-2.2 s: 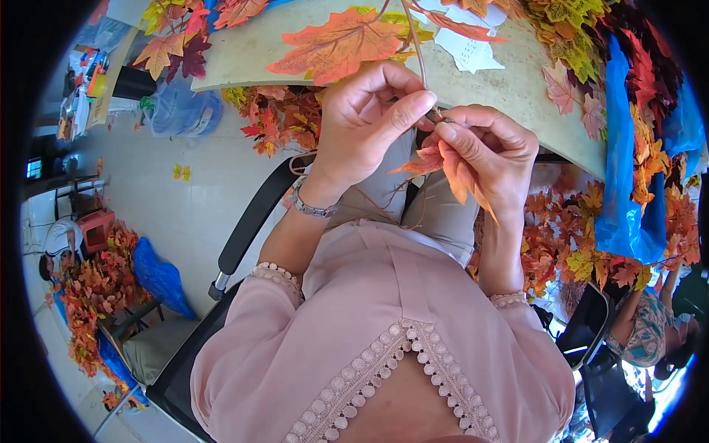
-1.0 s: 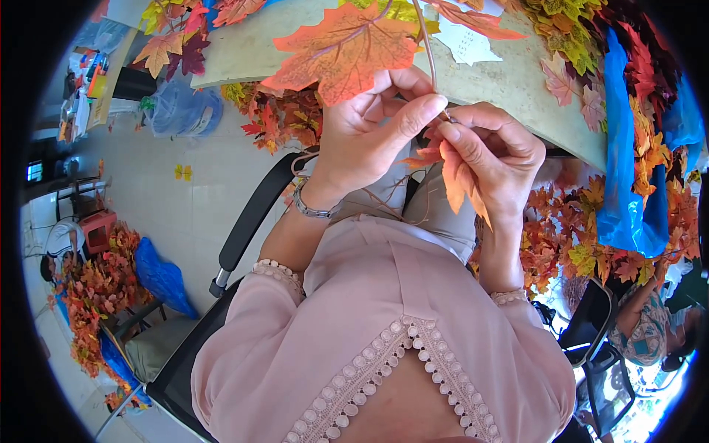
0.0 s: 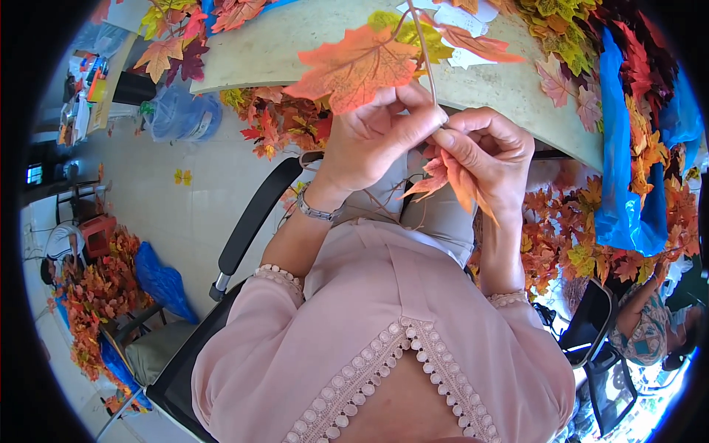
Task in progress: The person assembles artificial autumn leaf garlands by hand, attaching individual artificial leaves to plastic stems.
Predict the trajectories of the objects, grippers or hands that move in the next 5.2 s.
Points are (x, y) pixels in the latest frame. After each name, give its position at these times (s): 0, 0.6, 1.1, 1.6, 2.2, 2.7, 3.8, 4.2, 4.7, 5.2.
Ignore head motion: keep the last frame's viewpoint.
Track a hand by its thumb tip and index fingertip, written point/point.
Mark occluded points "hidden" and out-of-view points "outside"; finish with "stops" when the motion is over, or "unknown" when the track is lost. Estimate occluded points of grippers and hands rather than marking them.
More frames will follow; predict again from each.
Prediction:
brown garland stem with leaves: (427, 58) (428, 54) (429, 64) (418, 47) (393, 47) (300, 72) (305, 61) (299, 51) (292, 45) (289, 49)
orange maple leaf sprig: (454, 177) (447, 172) (449, 163) (450, 107) (427, 89) (329, 96) (327, 38) (318, 25) (311, 20) (310, 22)
left hand: (430, 119)/(431, 116) (431, 116)/(431, 106) (419, 97)/(432, 102) (387, 132)/(417, 142) (354, 151)/(369, 144) (328, 136)/(340, 132) (320, 102)/(331, 93) (318, 99)/(326, 90) (309, 98)/(314, 91) (307, 104)/(313, 99)
right hand: (444, 136)/(444, 129) (448, 131)/(443, 123) (455, 116)/(450, 107) (440, 63)/(434, 54) (413, 42)/(407, 42) (308, 57)/(308, 50) (414, 26)/(407, 24) outside outside outside

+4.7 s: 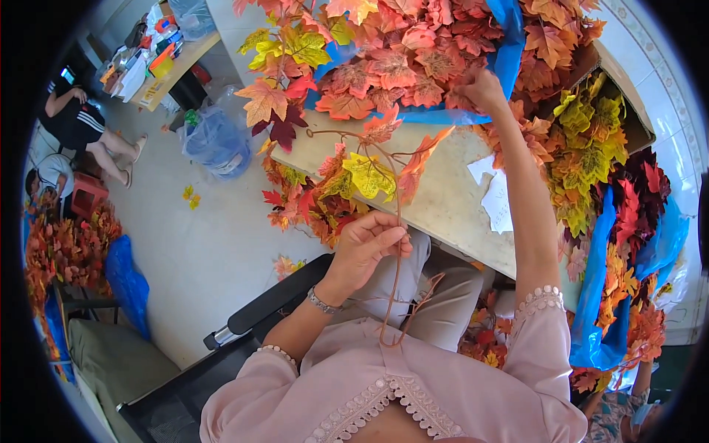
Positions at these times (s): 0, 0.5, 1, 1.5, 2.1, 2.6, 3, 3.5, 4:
brown garland stem with leaves: (395, 177) (391, 179) (389, 178) (392, 177) (374, 175) (442, 206) (445, 217) (446, 217) (460, 227)
orange maple leaf sprig: (419, 164) (416, 165) (413, 166) (415, 162) (392, 136) (462, 176) (469, 198) (473, 198) (485, 216)
speckled coral leaf sprig: hidden (418, 43) (413, 51) (426, 48) (460, 87) (451, 282) (433, 304) (453, 291) (471, 291)
left hand: (395, 230)/(399, 226) (391, 234)/(396, 231) (389, 235)/(394, 231) (391, 230)/(396, 226) (377, 215)/(382, 209) (439, 240)/(443, 232) (441, 252)/(440, 243) (439, 252)/(441, 247) (453, 265)/(451, 259)
right hand: (457, 86)/(465, 82) (422, 71)/(414, 60) (425, 76)/(424, 69) (452, 48)/(453, 41) (484, 98)/(480, 91) (460, 252)/(454, 241) (453, 267)/(457, 261) (447, 269)/(454, 258) (451, 274)/(455, 263)

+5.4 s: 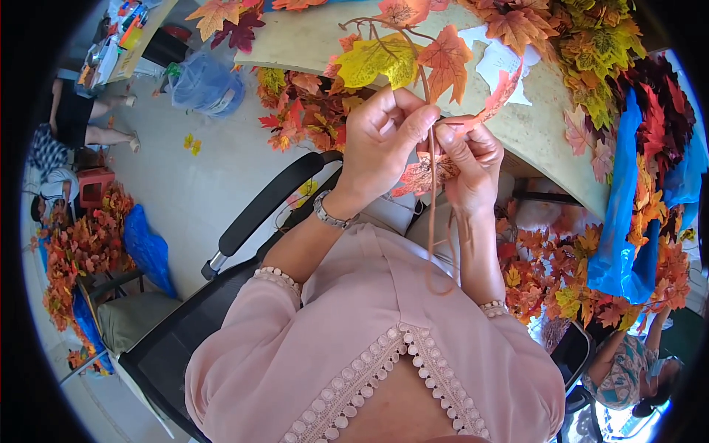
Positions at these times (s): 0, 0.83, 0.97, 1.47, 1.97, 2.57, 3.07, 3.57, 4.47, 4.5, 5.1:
brown garland stem with leaves: (423, 80) (423, 80) (426, 81) (410, 69) (389, 80) (330, 46) (314, 66) (328, 123) (356, 105) (360, 98) (381, 103)
orange maple leaf sprig: (443, 58) (439, 54) (445, 57) (426, 31) (397, 18) (361, 4) (263, 54) (255, 146) hidden hidden hidden
speckled coral leaf sprig: (454, 138) (459, 136) (459, 127) (439, 96) (414, 72) (354, 88) (287, 100) (280, 97) (353, 88) (355, 86) (377, 82)
left hand: (432, 115)/(429, 117) (429, 112)/(427, 110) (433, 117)/(430, 116) (391, 86)/(392, 87) (383, 142)/(396, 134) (365, 122)/(370, 124) (346, 121)/(359, 117) (335, 123)/(345, 105) (367, 107)/(383, 106) (362, 105)/(378, 104) (375, 100)/(391, 102)
right hand: (445, 133)/(443, 127) (450, 127)/(448, 116) (445, 130)/(444, 119) (426, 95)/(427, 97) (399, 67)/(395, 64) (368, 91)/(364, 81) (346, 97)/(341, 89) (330, 108)/(330, 99) (509, 100)/(503, 94) (510, 101)/(505, 95) (657, 219)/(658, 209)

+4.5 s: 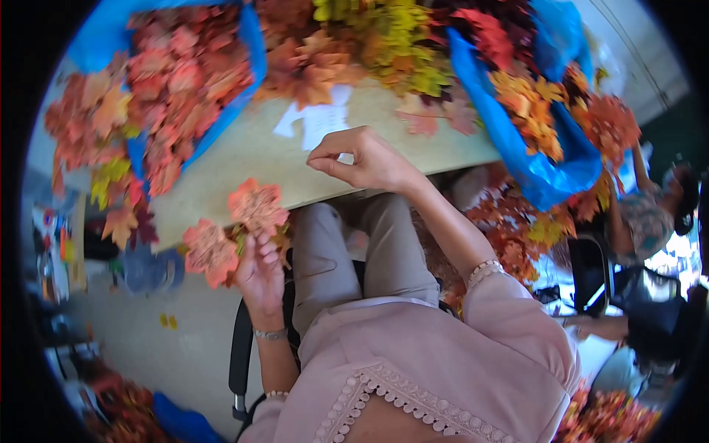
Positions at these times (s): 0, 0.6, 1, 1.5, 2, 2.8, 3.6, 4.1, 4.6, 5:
brown garland stem with leaves: (244, 235) (259, 228) (260, 228) (264, 223) (283, 210) (244, 231) (260, 221) (260, 221) (275, 224) (236, 214)
orange maple leaf sprig: hidden hidden hidden hidden (216, 193) (200, 221) (213, 205) (213, 208) (225, 197) (193, 212)
speckled coral leaf sprig: (235, 228) (246, 215) (247, 215) (250, 208) (263, 210) (286, 232) (294, 218) (291, 226) (316, 238) (259, 195)
yellow-orange leaf sprig: hidden hidden (548, 88) (563, 52) (340, 226) (328, 235) (336, 226) (333, 228) (332, 202) (304, 220)
left hand: (248, 238)/(257, 230) (254, 229)/(264, 223) (257, 227)/(267, 221) (263, 222)/(272, 218) (294, 213)/(296, 210) (301, 241)/(294, 236) (294, 232)/(298, 233) (301, 230)/(302, 229) (302, 237)/(302, 241) (266, 218)/(271, 206)
right hand: (332, 160)/(328, 158) (558, 103)/(553, 95) (540, 106)/(538, 99) (558, 72)/(557, 68) (337, 211)/(333, 206) (319, 237)/(313, 229) (321, 235)/(318, 224) (322, 230)/(321, 226) (318, 236)/(320, 235) (296, 215)/(289, 207)

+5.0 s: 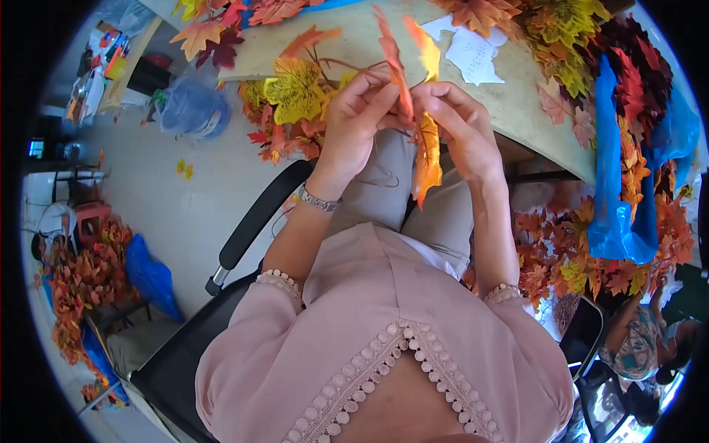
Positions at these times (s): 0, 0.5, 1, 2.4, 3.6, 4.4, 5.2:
brown garland stem with leaves: (357, 71) (346, 96) (333, 103) (327, 77) (379, 78) (383, 86) (391, 89)
orange maple leaf sprig: (308, 44) (308, 63) (286, 75) (302, 40) hidden hidden hidden
speckled coral leaf sprig: (395, 66) (371, 71) (328, 93) (347, 65) (377, 78) (385, 79) (390, 82)
yellow-orange leaf sprig: (428, 116) (418, 129) (397, 118) (400, 100) (422, 109) (424, 111) (431, 116)
pale pink leaf sprig: (567, 111) (567, 111) (567, 111) (533, 122) (444, 171) (421, 184) (424, 185)
left hand: (391, 91)/(399, 85) (373, 99)/(385, 98) (379, 117)/(392, 121) (370, 117)/(378, 98) (409, 122)/(409, 124) (406, 123)/(404, 124) (413, 134)/(409, 135)
right hand: (425, 106)/(418, 96) (427, 128)/(424, 111) (427, 145)/(422, 123) (561, 126)/(563, 118) (439, 133)/(434, 125) (423, 147)/(421, 138) (427, 148)/(424, 140)

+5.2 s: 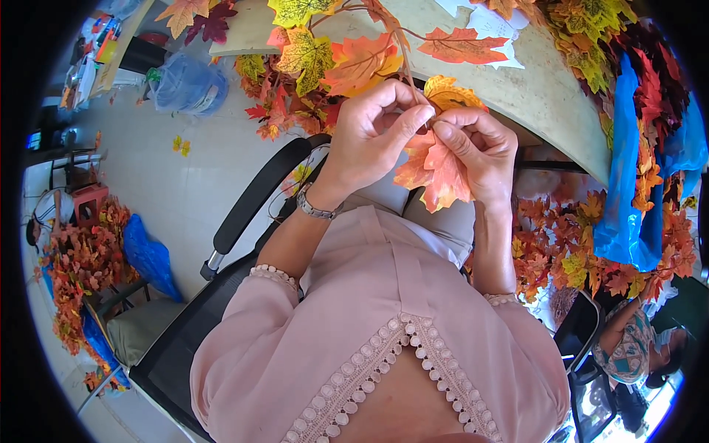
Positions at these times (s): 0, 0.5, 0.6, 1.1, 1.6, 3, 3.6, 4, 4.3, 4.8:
brown garland stem with leaves: (404, 61) (407, 60) (407, 59) (411, 58) (396, 53) (399, 47) (340, 49) (346, 46) (350, 47) (375, 70)
speckled coral leaf sprig: (404, 53) (407, 52) (406, 48) (414, 56) (401, 51) (400, 44) (312, 50) (305, 46) (314, 47) (354, 49)
yellow-orange leaf sprig: (449, 94) (451, 91) (457, 88) (443, 94) (435, 92) (434, 64) (390, 37) (383, 32) (396, 42) (420, 66)
pale pink leaf sprig: (435, 169) (437, 168) (439, 166) (430, 170) (425, 167) (436, 116) (434, 84) (433, 71) (437, 87) (415, 103)
left hand: (427, 112)/(422, 114) (436, 112)/(431, 112) (433, 105)/(433, 106) (425, 109)/(420, 113) (408, 103)/(407, 101) (409, 93)/(413, 94) (378, 76)/(372, 60) (371, 64)/(362, 49) (380, 77)/(377, 61) (369, 130)/(379, 128)
right hand: (442, 130)/(440, 120) (445, 124)/(445, 118) (445, 122)/(447, 116) (434, 125)/(433, 119) (425, 121)/(424, 115) (438, 104)/(427, 95) (442, 149)/(468, 127) (442, 146)/(411, 142) (426, 167)/(398, 163) (403, 145)/(391, 137)

